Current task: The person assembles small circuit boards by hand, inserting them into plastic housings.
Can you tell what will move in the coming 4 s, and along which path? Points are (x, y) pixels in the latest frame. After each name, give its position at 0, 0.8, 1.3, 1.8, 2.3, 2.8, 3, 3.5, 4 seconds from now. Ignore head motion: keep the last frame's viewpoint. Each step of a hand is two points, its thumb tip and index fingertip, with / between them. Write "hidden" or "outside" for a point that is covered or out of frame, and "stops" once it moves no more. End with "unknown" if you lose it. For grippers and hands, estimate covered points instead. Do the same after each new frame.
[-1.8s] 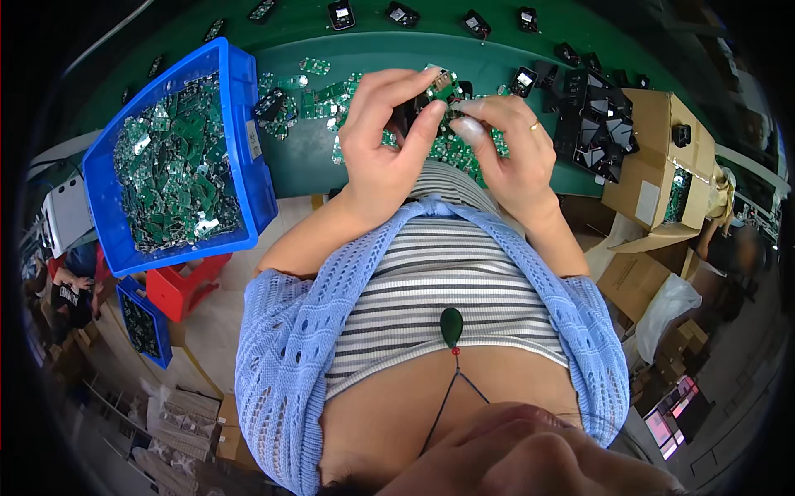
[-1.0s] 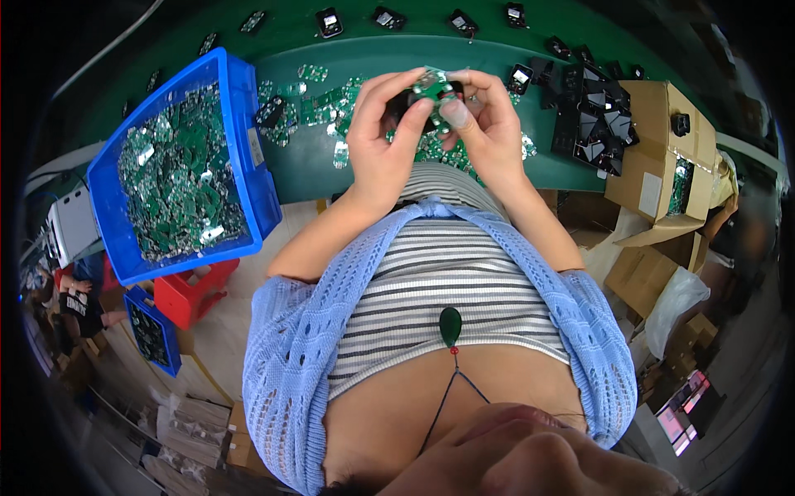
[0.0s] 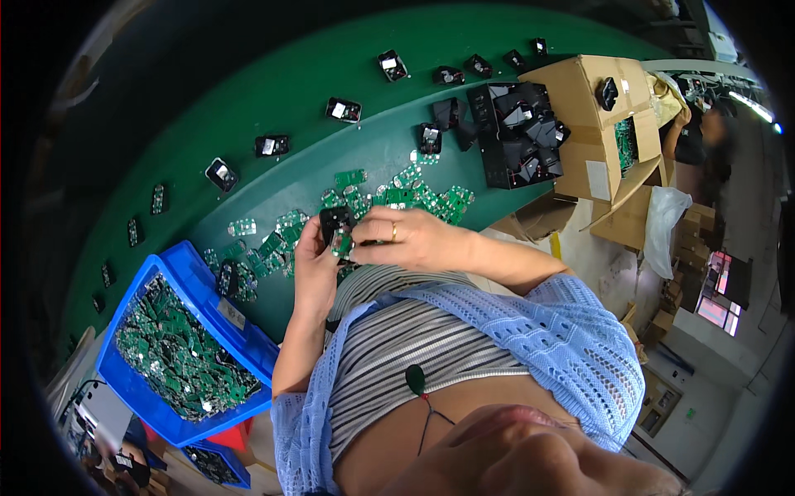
black plastic housing: (335, 224) (355, 285) (352, 342) (296, 380) (244, 297) (183, 174) (176, 181) (160, 202) (160, 202)
small green circuit board: (343, 243) (378, 306) (367, 341) (295, 375) (243, 294) (182, 172) (176, 180) (160, 201) (160, 201)
black plastic housing: (221, 174) (221, 174) (221, 174) (221, 174) (221, 174) (221, 174) (221, 174) (209, 188) (259, 206)
black plastic housing: (271, 145) (271, 145) (271, 145) (271, 145) (271, 145) (271, 145) (257, 145) (407, 58) (369, 98)
left hand: (347, 229)/(341, 217) (356, 252)/(347, 241) (347, 292)/(324, 269) (327, 304)/(297, 282) (267, 252)/(257, 240) (186, 165)/(180, 172) (192, 162)/(178, 158) (203, 175)/(201, 170) (255, 206)/(246, 180)
right hand: (378, 256)/(358, 252) (385, 269)/(375, 255) (372, 271)/(369, 268) (336, 291)/(323, 295) (285, 257)/(281, 239) (262, 166)/(256, 131) (268, 153)/(263, 121) (404, 65)/(428, 48) (367, 164)/(362, 146)

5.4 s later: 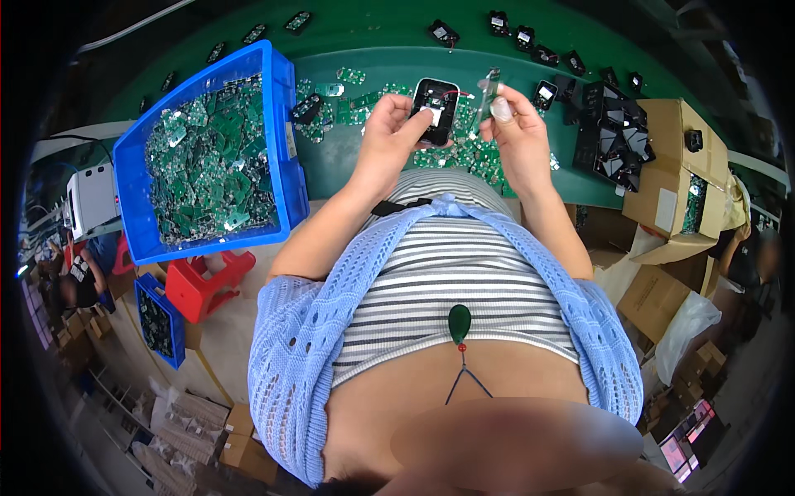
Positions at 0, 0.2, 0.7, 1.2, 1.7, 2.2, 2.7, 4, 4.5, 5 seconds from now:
black plastic housing: (434, 109) (434, 110) (421, 102) (441, 120) (436, 108) (445, 124) (432, 122) (430, 130) (427, 114) (430, 111)
small green circuit board: (487, 99) (488, 98) (485, 96) (475, 131) (507, 118) (470, 107) (455, 115) (449, 116) (450, 103) (449, 103)
left hand: (428, 111)/(424, 108) (429, 106)/(410, 99) (419, 99)/(408, 93) (435, 112)/(446, 100) (433, 105)/(436, 102) (448, 118)/(448, 110) (452, 119)/(447, 96) (455, 129)/(448, 107) (446, 126)/(442, 86) (441, 123)/(443, 82)
right hand: (492, 102)/(484, 89) (489, 120)/(481, 95) (489, 113)/(489, 91) (485, 121)/(470, 119) (519, 125)/(530, 106) (495, 121)/(509, 99) (473, 133)/(479, 100) (468, 132)/(473, 121) (474, 131)/(483, 121) (471, 126)/(477, 116)

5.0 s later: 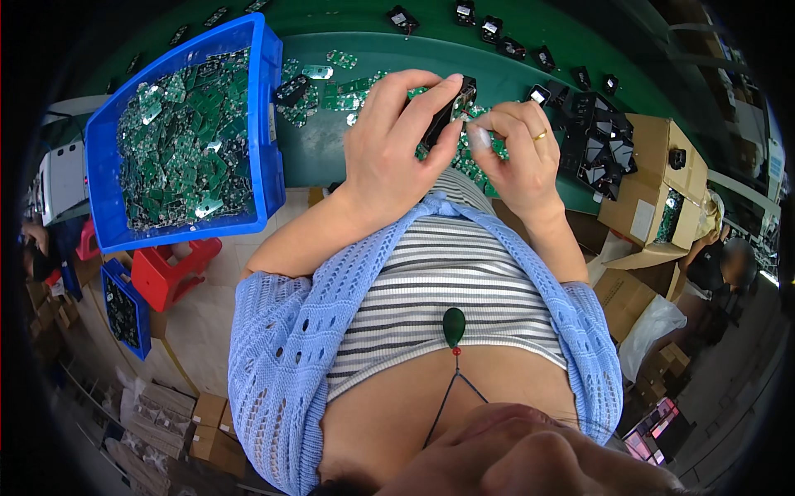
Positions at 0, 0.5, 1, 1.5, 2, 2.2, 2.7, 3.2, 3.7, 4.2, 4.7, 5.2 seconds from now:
black plastic housing: (448, 109) (437, 106) (442, 106) (435, 119) (440, 117) (436, 108) (457, 117) (419, 106) (346, 1) (328, 2) stops
small green circuit board: (461, 102) (453, 95) (458, 95) (463, 102) (435, 142) (451, 130) (457, 115) (418, 101) outside outside (326, 2) (326, 2)
black plastic housing: (401, 19) (401, 19) (401, 19) (401, 19) (401, 19) (401, 19) (401, 19) (401, 19) (366, 18) (377, 23) (352, 75) (387, 91)
left hand: (447, 120)/(459, 79) (447, 116)/(447, 77) (447, 112)/(442, 74) (433, 112)/(434, 86) (446, 134)/(452, 98) (442, 121)/(441, 93) (444, 122)/(441, 90) (415, 107)/(410, 85) outside/(334, 6) (376, 28)/(374, 18) (347, 85)/(352, 83) (381, 90)/(386, 89)
right hand: (474, 127)/(485, 119) (464, 122)/(478, 114) (473, 119)/(495, 85) (487, 119)/(506, 90) (453, 162)/(449, 146) (462, 140)/(464, 132) (464, 123)/(472, 118) (427, 119)/(429, 88) (388, 33)/(396, 29) (390, 40)/(391, 36) (389, 113)/(388, 95) (462, 112)/(466, 93)

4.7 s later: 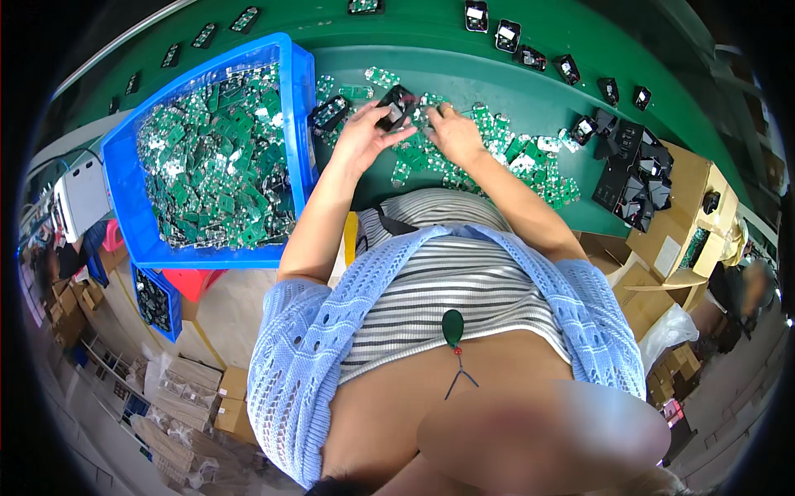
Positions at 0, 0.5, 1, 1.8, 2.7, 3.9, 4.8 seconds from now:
black plastic housing: (364, 5) (364, 5) (364, 5) (364, 5) (344, 5) (353, 11) (337, 11)
small green circuit board: (364, 4) (364, 4) (364, 4) (364, 4) (341, 4) (352, 11) (337, 10)
black plastic housing: (395, 108) (437, 141) (404, 154) (350, 111) hidden (377, 163) (377, 163)
left hand: (387, 106)/(392, 101) (427, 124)/(431, 118) (407, 145)/(408, 142) (351, 105)/(351, 98) (391, 102)/(382, 80) (359, 9)/(359, 7) (370, 102)/(365, 88)
right hand: (430, 130)/(429, 110) (506, 133)/(510, 112) (394, 11)/outside (391, 30)/(385, 26) outside (386, 10)/(384, 13) (415, 104)/(415, 96)

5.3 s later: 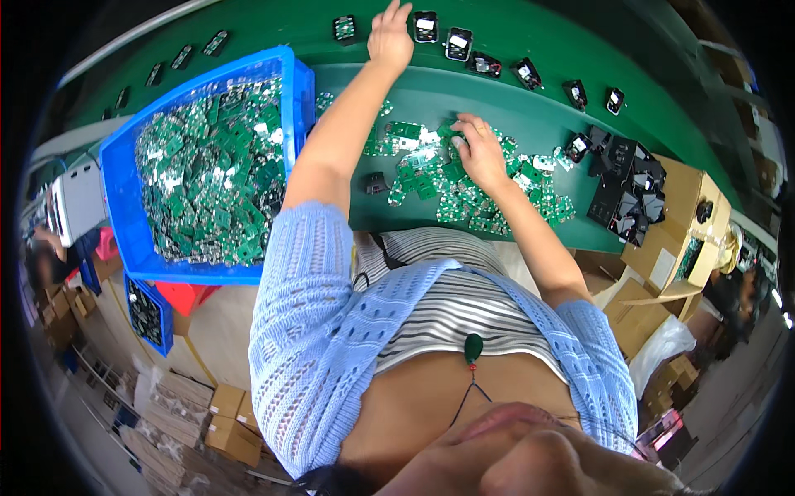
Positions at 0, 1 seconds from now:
black plastic housing: (426, 26) (426, 180)
left hand: (401, 26)/(404, 7) (415, 171)/(424, 163)
right hand: (458, 138)/(458, 127) (477, 135)/(477, 131)

